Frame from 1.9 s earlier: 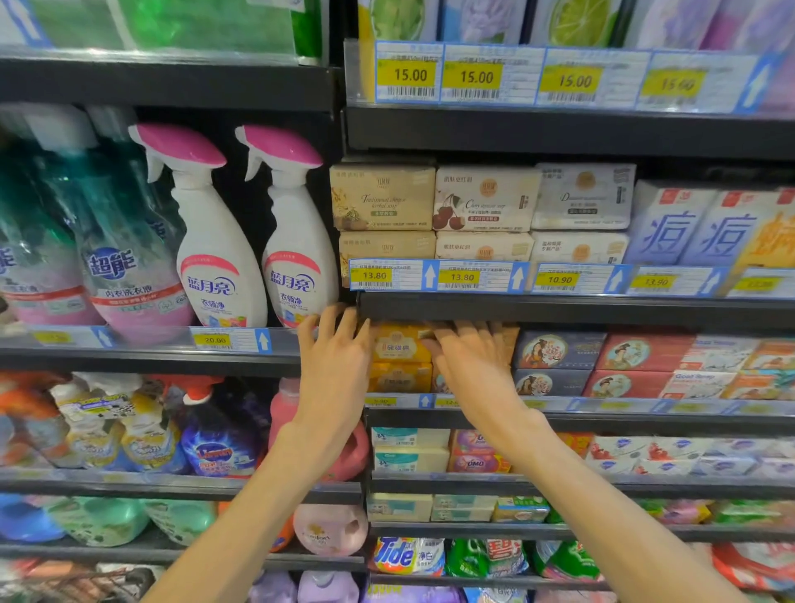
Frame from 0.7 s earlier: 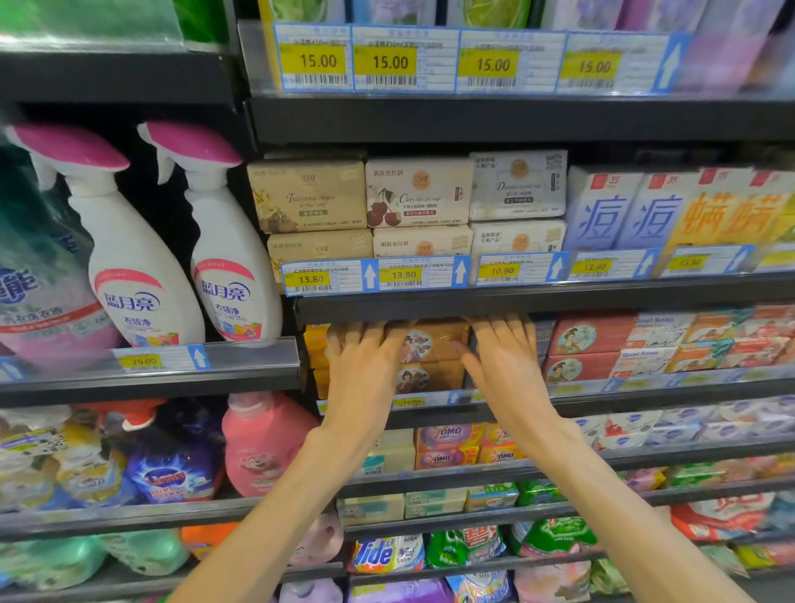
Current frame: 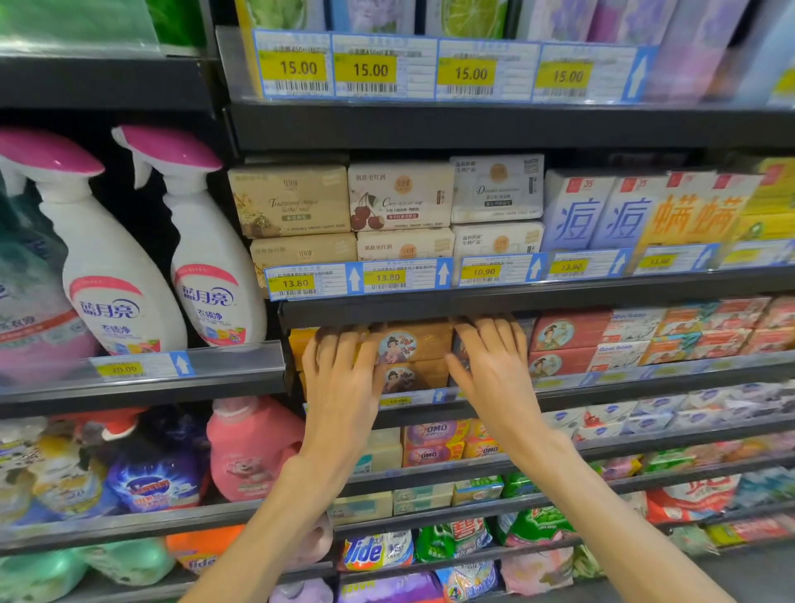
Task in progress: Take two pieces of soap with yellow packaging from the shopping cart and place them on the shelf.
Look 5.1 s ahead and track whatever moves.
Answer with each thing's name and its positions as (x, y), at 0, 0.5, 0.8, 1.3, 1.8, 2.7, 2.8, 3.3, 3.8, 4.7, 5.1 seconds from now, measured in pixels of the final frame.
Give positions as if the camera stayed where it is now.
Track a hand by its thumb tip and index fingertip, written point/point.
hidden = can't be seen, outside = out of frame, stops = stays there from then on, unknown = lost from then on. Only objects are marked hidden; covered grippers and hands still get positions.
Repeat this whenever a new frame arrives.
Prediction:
left hand: (379, 363)/(375, 330) (370, 353)/(373, 323) (393, 374)/(395, 341) (507, 419)/(508, 381) (515, 417)/(506, 376) (471, 344)/(466, 316) (469, 343)/(466, 316) (469, 342)/(465, 315) (542, 335)/(534, 312) (574, 361)/(575, 330) (645, 412)/(647, 379)
right hand: (456, 353)/(463, 328) (448, 349)/(458, 331) (470, 359)/(478, 329) (553, 396)/(545, 370) (571, 394)/(557, 370) (527, 338)/(528, 308) (527, 336)/(528, 307) (529, 336)/(530, 309) (599, 336)/(604, 307) (612, 355)/(615, 328) (671, 396)/(665, 370)

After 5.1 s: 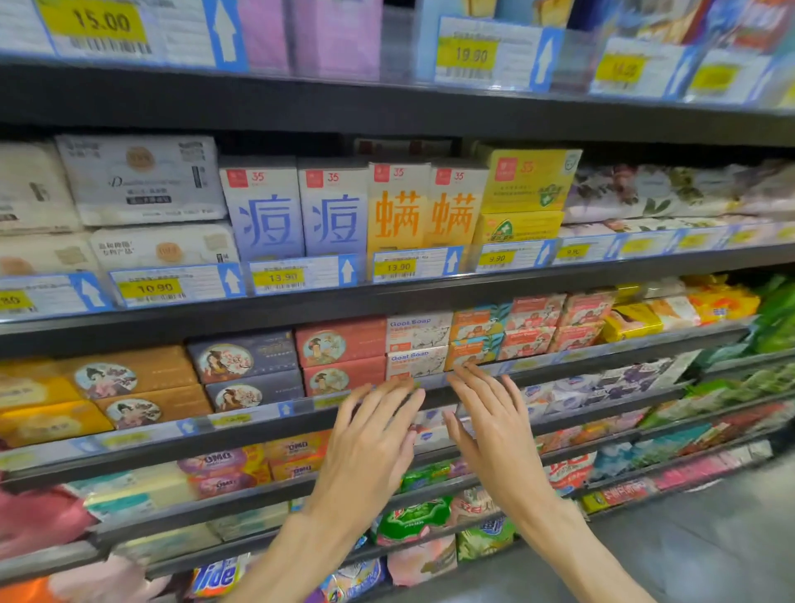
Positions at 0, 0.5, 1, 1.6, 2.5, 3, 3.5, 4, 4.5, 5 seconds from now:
white Goat Soap box: (419, 331) (419, 331) (419, 331) (415, 332) (440, 326) (396, 332) (396, 331) (415, 330) stops
left hand: (412, 431)/(419, 394) (441, 402)/(432, 369) (404, 354)/(403, 324) (383, 338)/(378, 323) (443, 339)/(437, 311) (468, 326)/(456, 318) (472, 323)/(456, 306) (395, 330)/(366, 328) (396, 332)/(370, 324) (499, 391)/(500, 365)
right hand: (450, 408)/(451, 379) (492, 389)/(488, 356) (472, 349)/(463, 324) (440, 334)/(444, 324) (500, 332)/(504, 308) (505, 317)/(506, 312) (509, 317)/(514, 310) (438, 325)/(443, 320) (440, 325)/(441, 317) (505, 374)/(497, 349)

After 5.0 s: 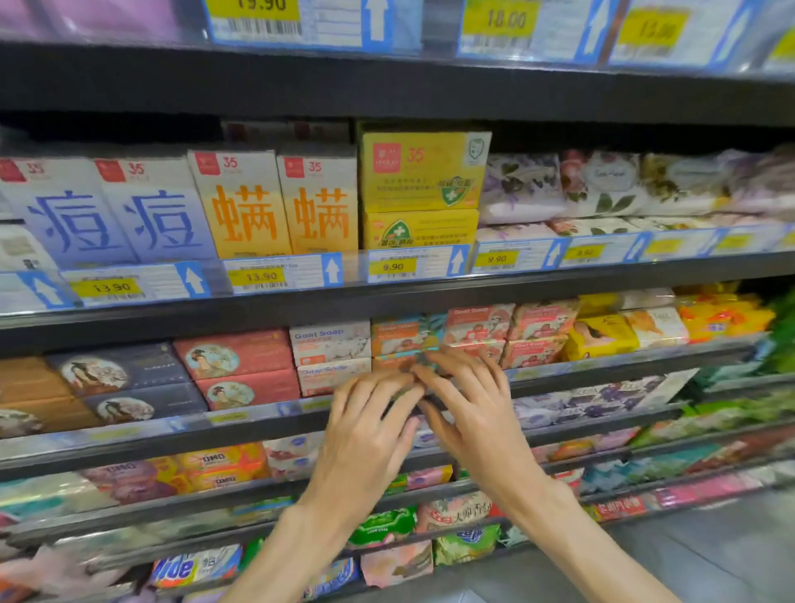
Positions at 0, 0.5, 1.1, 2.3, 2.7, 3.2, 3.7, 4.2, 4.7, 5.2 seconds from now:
orange and teal soap box: (409, 333) (409, 333) (409, 333) (409, 333) (409, 333) (409, 333) (436, 321) (436, 323) (439, 325) (416, 334)
pink Goat Soap box: (478, 324) (478, 324) (478, 324) (473, 321) (474, 322) (495, 321) (473, 322) (477, 323) (477, 323) (484, 325)
left hand: (414, 417)/(418, 386) (501, 400)/(495, 362) (508, 385)/(503, 356) (505, 326)/(497, 308) (508, 324)/(497, 301) (491, 329)/(473, 311) (440, 335)/(421, 321) (440, 338)/(421, 324) (440, 340)/(421, 314) (470, 395)/(449, 361)
right hand: (427, 395)/(420, 366) (550, 381)/(546, 355) (563, 371)/(552, 348) (563, 317)/(567, 308) (567, 320)/(574, 303) (566, 318)/(573, 305) (505, 322)/(505, 314) (512, 315)/(508, 310) (508, 338)/(517, 321) (513, 378)/(507, 338)

